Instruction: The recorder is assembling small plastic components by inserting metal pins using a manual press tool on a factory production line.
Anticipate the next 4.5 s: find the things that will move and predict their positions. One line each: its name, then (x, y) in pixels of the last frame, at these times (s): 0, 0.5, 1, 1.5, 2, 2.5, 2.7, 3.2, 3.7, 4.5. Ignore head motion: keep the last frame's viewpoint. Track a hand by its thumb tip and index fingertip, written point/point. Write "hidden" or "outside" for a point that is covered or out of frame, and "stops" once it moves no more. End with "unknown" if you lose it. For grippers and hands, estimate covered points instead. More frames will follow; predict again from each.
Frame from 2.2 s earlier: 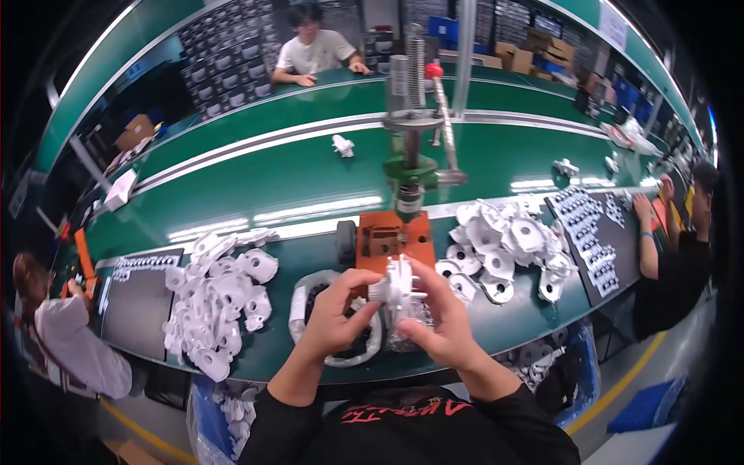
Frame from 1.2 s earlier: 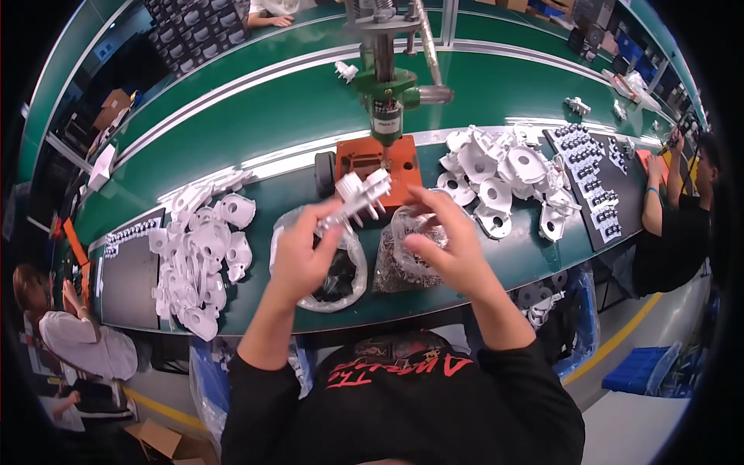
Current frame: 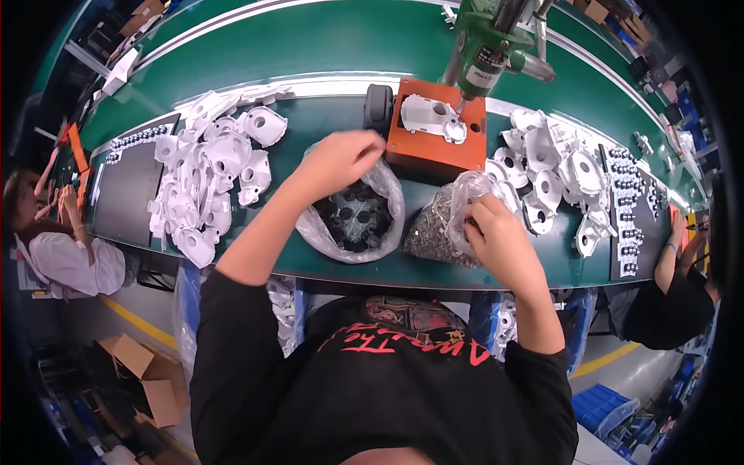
small black plastic gear: hidden hidden hidden (397, 143) (449, 116) (448, 118) (450, 117) stops
small metal pin: hidden hidden hidden hidden hidden (522, 180) (520, 178) (489, 155) hidden hidden
left hand: (380, 161)/(379, 148) (339, 213)/(338, 206) (367, 180)/(359, 177) (391, 139)/(386, 146) (453, 109)/(449, 101) (451, 111)/(448, 105) (457, 109)/(456, 106) (433, 146)/(435, 118) (453, 160)/(448, 126) (452, 159)/(435, 124)
right hand: (470, 228)/(470, 216) (464, 226)/(467, 218) (466, 225)/(471, 218) (471, 223)/(477, 218) (475, 226)/(481, 223) (531, 188)/(530, 180) (529, 178)/(529, 172) (499, 160)/(492, 154) (462, 114)/(463, 106) (461, 122)/(464, 117)

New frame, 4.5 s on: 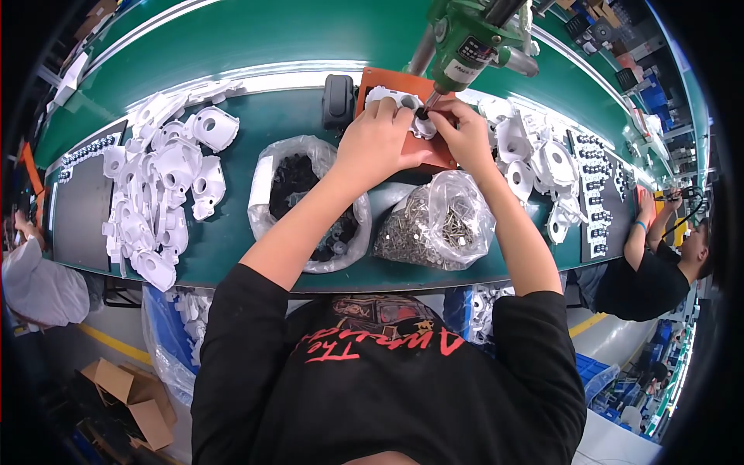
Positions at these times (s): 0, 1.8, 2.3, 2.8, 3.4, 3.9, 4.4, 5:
white plastic housing assembly: (399, 110) (416, 115) (310, 32) (537, 80) stops
white plastic housing half: hidden hidden (183, 154) (172, 172) (288, 163) (405, 216) (409, 199) (391, 111)
white plastic housing cover with posts: hidden hidden (514, 181) (525, 171) (496, 199) (436, 225) (432, 214) (392, 122)
left hand: (421, 155)/(402, 118) (409, 115)/(412, 83) (335, 60)/(319, 40) (180, 178)/(171, 157) (254, 145)/(272, 125) (422, 201)/(420, 187) (409, 190)/(415, 167) (369, 126)/(376, 108)
right hand: (430, 114)/(432, 109) (552, 1)/(538, 1) (511, 195)/(515, 178) (525, 180)/(531, 161) (524, 155)/(492, 133) (468, 174)/(425, 155) (465, 160)/(434, 159) (446, 232)/(444, 221)

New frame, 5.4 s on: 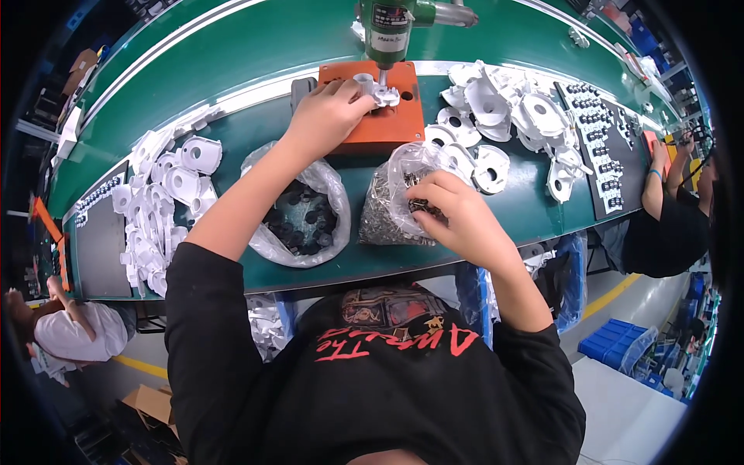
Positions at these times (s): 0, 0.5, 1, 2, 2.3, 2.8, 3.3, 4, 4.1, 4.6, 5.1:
metal press lever with red knob: outside outside outside outside outside outside outside outside outside (481, 92) (482, 6)
white plastic housing half: (372, 92) (363, 98) (358, 99) (358, 99) (358, 99) (368, 98) (358, 95) (355, 94) (354, 95) (347, 98) (383, 97)
small metal pin: hidden hidden hidden (507, 166) (475, 142) (386, 88) hidden hidden hidden hidden hidden
left hand: (356, 110)/(363, 104) (357, 124)/(356, 112) (310, 228)/(308, 211) (378, 84)/(377, 73) (376, 88)/(377, 82) (358, 96)/(352, 80) (374, 126)/(359, 92) (381, 123)/(363, 94) (379, 123)/(359, 93) (372, 124)/(355, 93) (361, 101)/(355, 75)
right hand: (423, 213)/(413, 195) (417, 207)/(413, 190) (423, 196)/(419, 188) (511, 166)/(514, 160) (487, 134)/(489, 126) (399, 87)/(398, 84) (386, 95)/(391, 89) outside outside (475, 254)/(487, 229) outside

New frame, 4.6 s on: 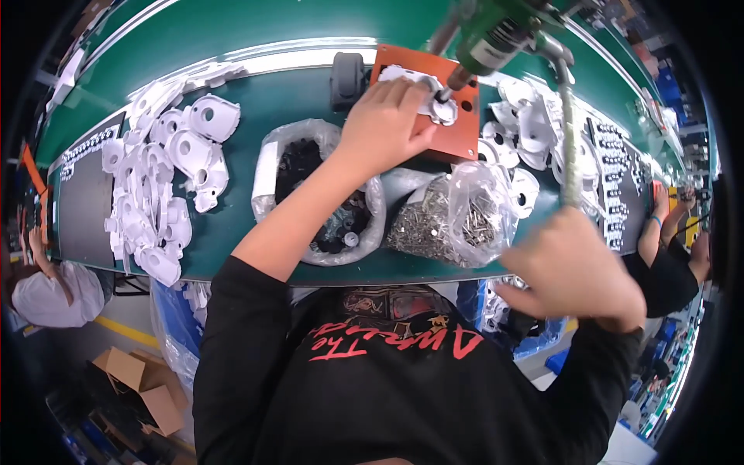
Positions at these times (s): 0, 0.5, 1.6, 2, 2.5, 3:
metal press lever with red knob: (570, 145) (589, 58) (571, 14) stops
white plastic housing half: (420, 93) (456, 102) outside stops
white plastic housing half: (208, 186) (208, 186) (205, 184) (215, 179) (440, 224) (464, 178)
white plastic housing cover with posts: hidden hidden (578, 147) (611, 138) (416, 217) (435, 196)
small black plastic gear: (441, 96) (460, 98) hidden hidden hidden hidden
left hand: (431, 125)/(425, 88) (425, 97)/(425, 67) (221, 140)/(197, 115) (220, 152)/(210, 140) (429, 147)/(427, 156) (413, 124)/(445, 139)

